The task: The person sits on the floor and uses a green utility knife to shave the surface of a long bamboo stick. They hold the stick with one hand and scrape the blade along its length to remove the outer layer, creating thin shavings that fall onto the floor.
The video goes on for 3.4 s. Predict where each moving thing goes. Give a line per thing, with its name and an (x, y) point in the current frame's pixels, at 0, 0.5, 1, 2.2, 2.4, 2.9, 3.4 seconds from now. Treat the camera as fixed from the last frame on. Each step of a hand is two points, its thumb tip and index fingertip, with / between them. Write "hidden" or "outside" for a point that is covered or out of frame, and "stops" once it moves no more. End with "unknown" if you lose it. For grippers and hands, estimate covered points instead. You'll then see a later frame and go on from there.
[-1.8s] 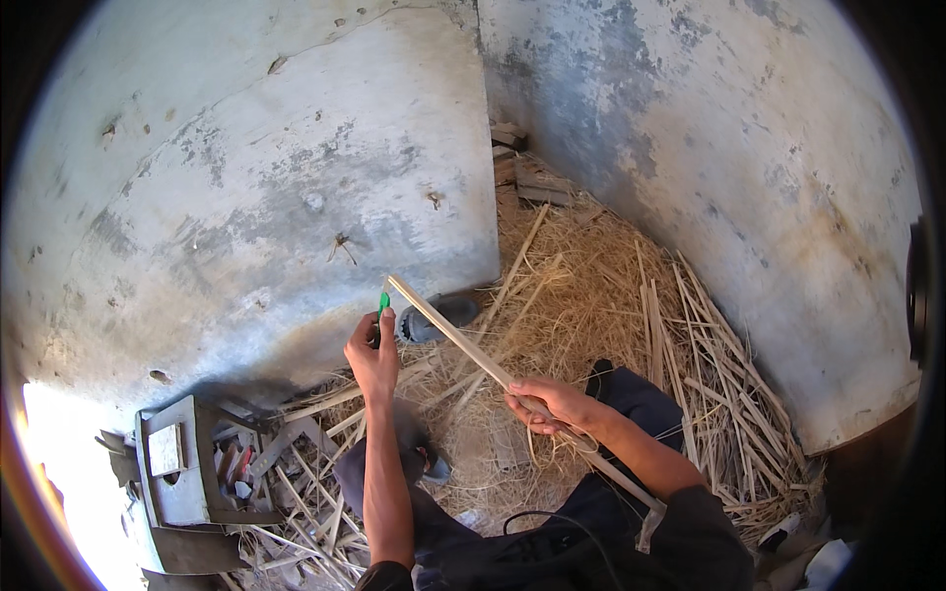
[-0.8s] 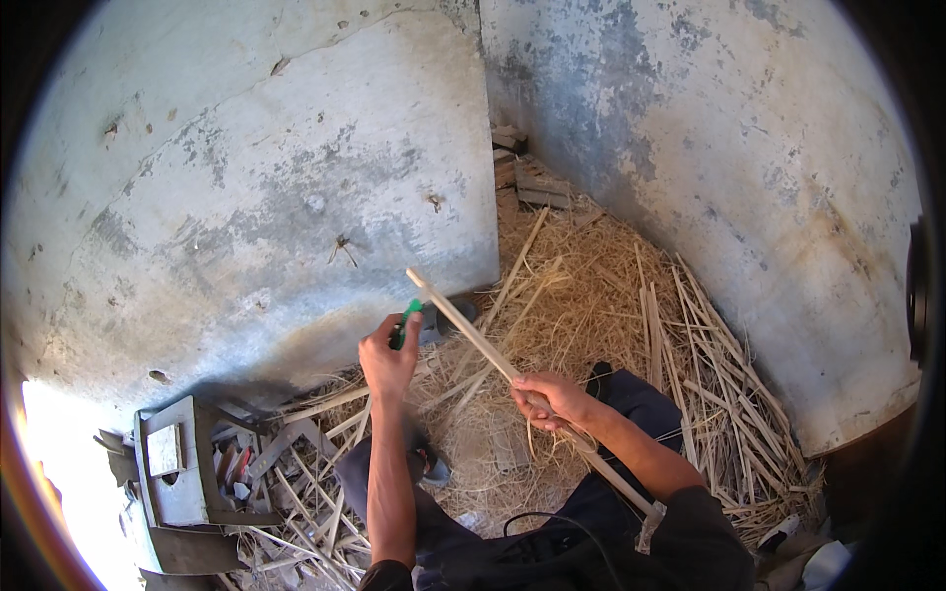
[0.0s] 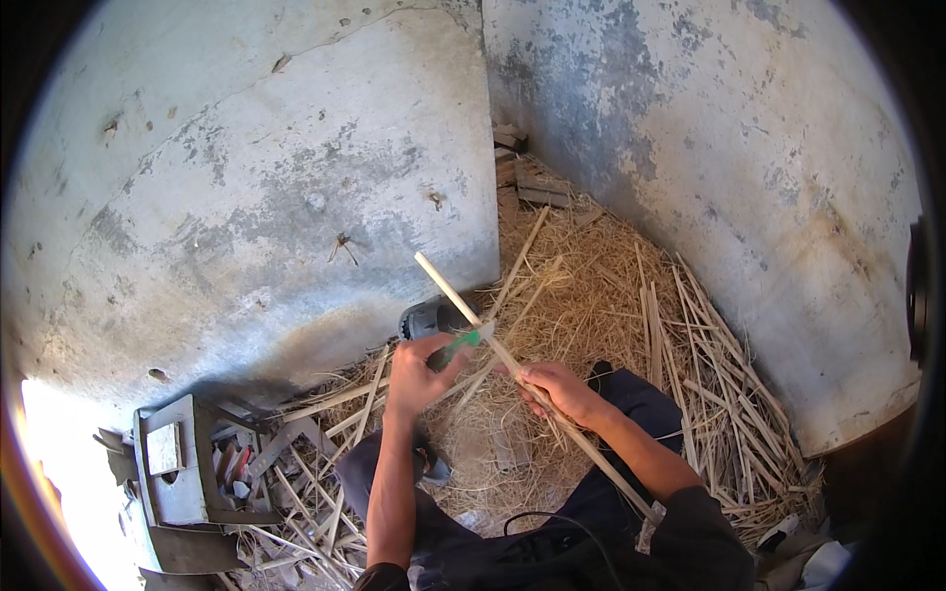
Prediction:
green utility knife: (463, 341) (415, 316) (460, 342) (405, 312) (384, 309) (472, 341) (466, 340)
left hand: (464, 351)/(456, 343) (421, 320)/(408, 323) (461, 350)/(454, 341) (416, 315)/(403, 315) (388, 311)/(378, 320) (472, 351)/(467, 343) (467, 347)/(456, 342)
right hand: (522, 368)/(499, 370) (510, 388)/(504, 381) (517, 374)/(511, 363) (509, 380)/(505, 366) (516, 385)/(509, 370) (526, 368)/(513, 355) (521, 366)/(506, 363)

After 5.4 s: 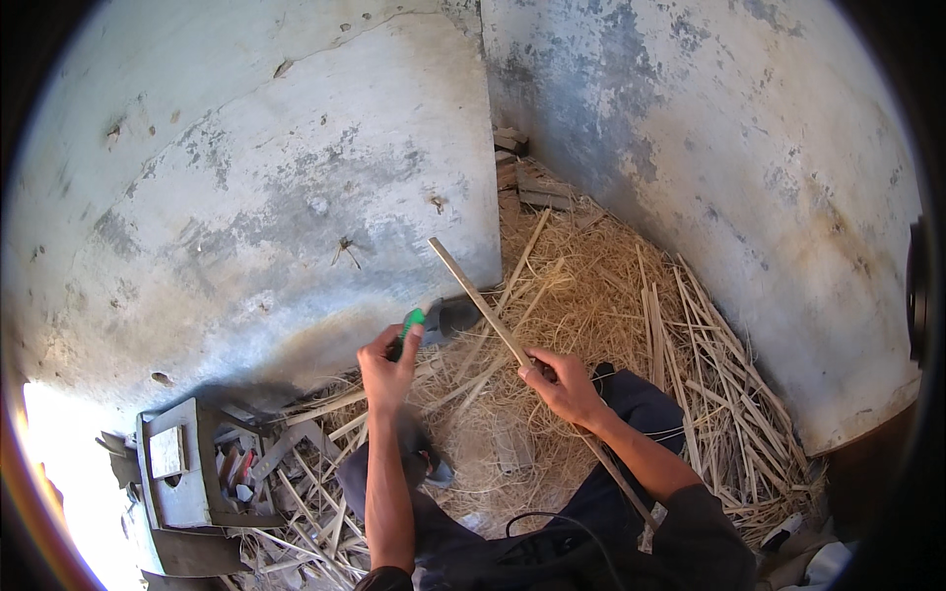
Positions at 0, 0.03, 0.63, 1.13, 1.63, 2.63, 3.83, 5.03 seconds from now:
green utility knife: (411, 322) (423, 325) (462, 335) (448, 329) (452, 330) (490, 357) (431, 320) (467, 343)
left hand: (418, 329)/(413, 332) (428, 335)/(423, 335) (464, 342)/(450, 336) (448, 340)/(443, 341) (456, 340)/(441, 338) (493, 364)/(488, 355) (438, 328)/(427, 326) (466, 350)/(461, 345)
right hand: (521, 371)/(518, 365) (522, 370)/(519, 365) (525, 376)/(524, 368) (532, 357)/(514, 353) (524, 366)/(503, 373) (544, 357)/(522, 378) (533, 361)/(521, 387) (540, 358)/(520, 382)

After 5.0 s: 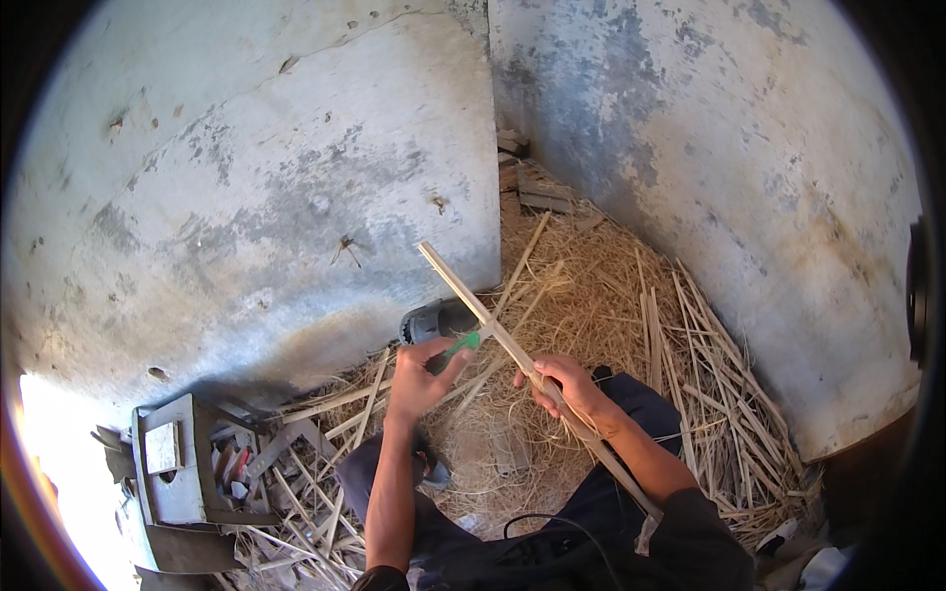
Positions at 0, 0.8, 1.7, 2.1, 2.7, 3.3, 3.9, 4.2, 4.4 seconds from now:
green utility knife: (464, 344) (441, 328) (441, 324) (443, 336) (453, 342) (445, 340) (356, 312) (371, 322) (402, 332)
long bamboo stick: (540, 380) (534, 383) (532, 384) (530, 385) (530, 381) (530, 382) (518, 400) (522, 391) (520, 402)
left hand: (464, 351)/(458, 346) (437, 333)/(428, 331) (440, 334)/(448, 336) (450, 345)/(445, 333) (459, 351)/(455, 338) (448, 347)/(441, 333) (362, 311)/(357, 313) (382, 318)/(395, 319) (426, 325)/(434, 325)
right hand: (538, 360)/(517, 384) (531, 366)/(515, 391) (536, 369)/(511, 390) (531, 369)/(501, 382) (519, 385)/(495, 373) (518, 393)/(494, 372) (514, 416)/(489, 395) (510, 406)/(496, 378) (507, 428)/(489, 379)

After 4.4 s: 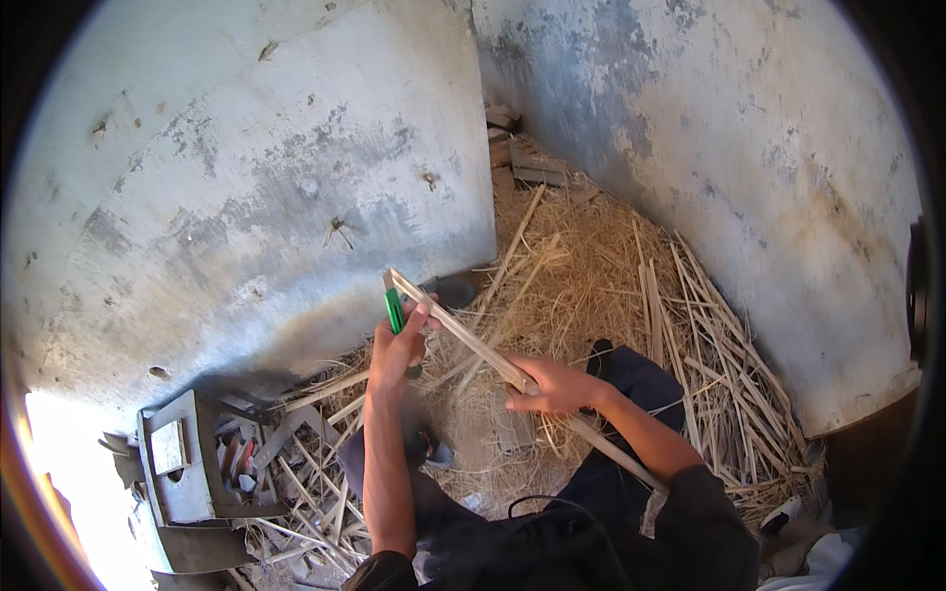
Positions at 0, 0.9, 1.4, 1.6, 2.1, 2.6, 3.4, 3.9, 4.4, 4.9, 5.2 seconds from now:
green utility knife: (395, 312) (343, 304) (341, 306) (337, 306) (320, 316) (327, 313) (383, 321) (407, 309) (466, 317) (483, 324) (446, 305)
long bamboo stick: (517, 378) (491, 380) (492, 388) (489, 384) (479, 371) (474, 325) (513, 285) (565, 312) (566, 253) (571, 149) (598, 166)
left hand: (419, 303)/(427, 303) (361, 290)/(372, 287) (361, 291)/(370, 283) (354, 292)/(364, 285) (333, 298)/(343, 290) (342, 296)/(349, 299) (413, 317)/(413, 322) (423, 310)/(398, 306) (487, 333)/(466, 328) (502, 325)/(497, 333) (459, 313)/(465, 322)
right hand: (505, 405)/(486, 355) (573, 288)/(561, 280) (508, 400)/(504, 371) (522, 375)/(511, 365) (628, 289)/(631, 245) (574, 373)/(572, 359) (619, 301)/(598, 290) (633, 298)/(612, 288) (657, 234)/(670, 189) (510, 287)/(500, 273) (556, 259)/(555, 233)

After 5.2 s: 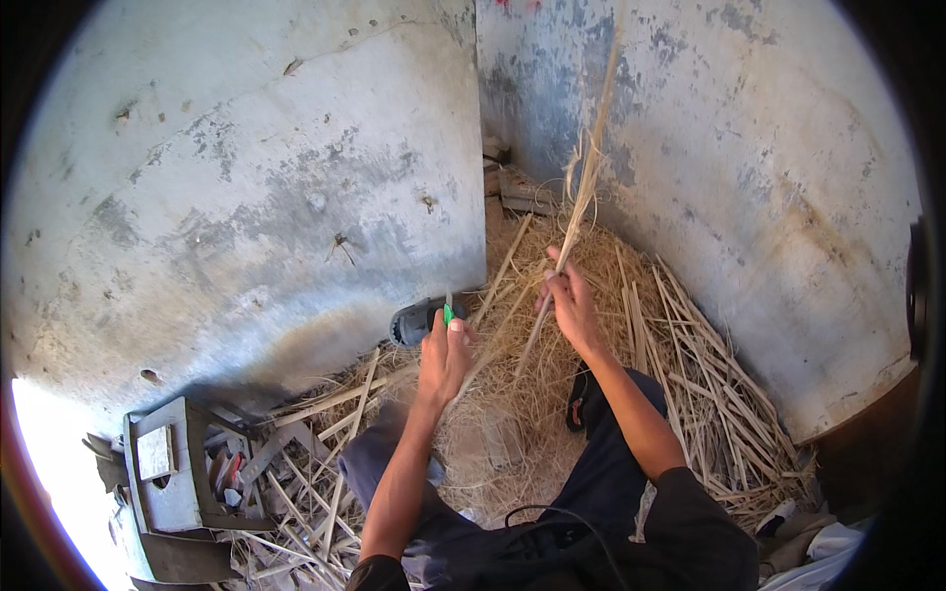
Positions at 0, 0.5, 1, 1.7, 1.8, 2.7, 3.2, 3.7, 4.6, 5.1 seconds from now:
green utility knife: (448, 313) (483, 327) (482, 327) (492, 340) (490, 338) (486, 335) (489, 334) (504, 342) stops
long bamboo stick: (585, 189) (549, 253) (575, 218) (454, 212) (453, 213) (376, 232) (382, 225) (393, 227) stops
left hand: (461, 319)/(464, 331) (483, 334)/(478, 323) (482, 334)/(477, 322) (496, 348)/(486, 330) (495, 347)/(484, 330) (487, 346)/(479, 332) (492, 346)/(483, 329) (508, 352)/(497, 336) (503, 353)/(494, 335) (499, 350)/(491, 328)
right hand: (547, 273)/(547, 251) (573, 310)/(551, 308) (586, 314)/(559, 315) (544, 333)/(515, 333) (539, 335)/(513, 329) (519, 353)/(506, 346) (526, 347)/(513, 353) (542, 350)/(533, 366) (545, 351)/(539, 366) (545, 350)/(542, 365)

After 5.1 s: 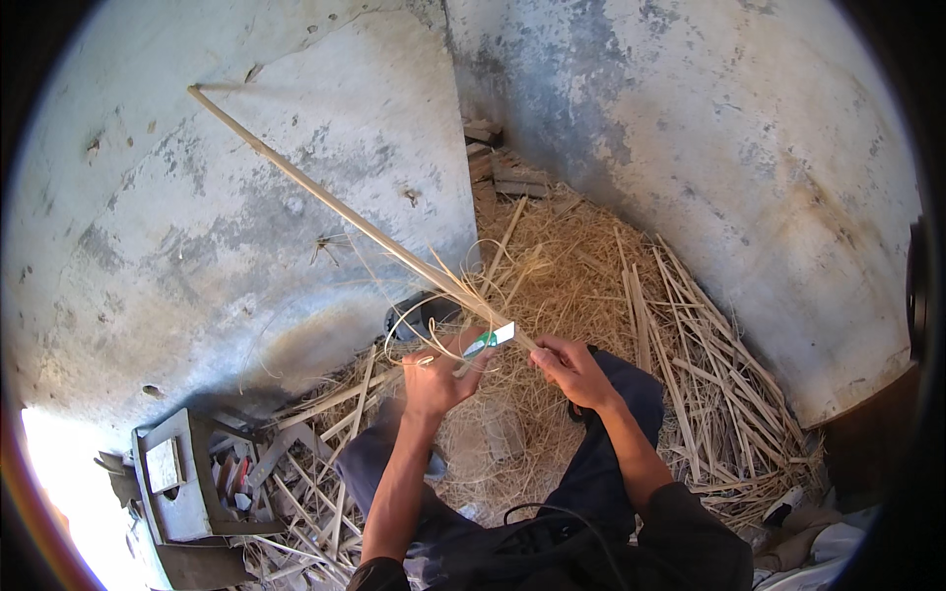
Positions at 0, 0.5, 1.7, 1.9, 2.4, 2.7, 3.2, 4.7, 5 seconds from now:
green utility knife: (486, 340) (425, 315) (309, 335) (271, 351) (499, 349) (486, 340) stops
long bamboo stick: (367, 229) (364, 230) (355, 250) (475, 166) (459, 172) (365, 232) (366, 228) (386, 207) (386, 206)
left hand: (486, 353)/(476, 329) (432, 322)/(419, 306) (289, 331)/(310, 325) (254, 346)/(276, 338) (505, 357)/(494, 340) (488, 348)/(479, 332) (485, 344)/(477, 325) (495, 349)/(480, 331) (494, 344)/(482, 326)
right hand: (535, 351)/(533, 366) (533, 353)/(529, 366) (527, 353)/(521, 360) (577, 319)/(567, 339) (560, 324)/(549, 341) (531, 354)/(528, 364) (531, 351)/(527, 359) (539, 346)/(536, 357) (539, 346)/(535, 356)

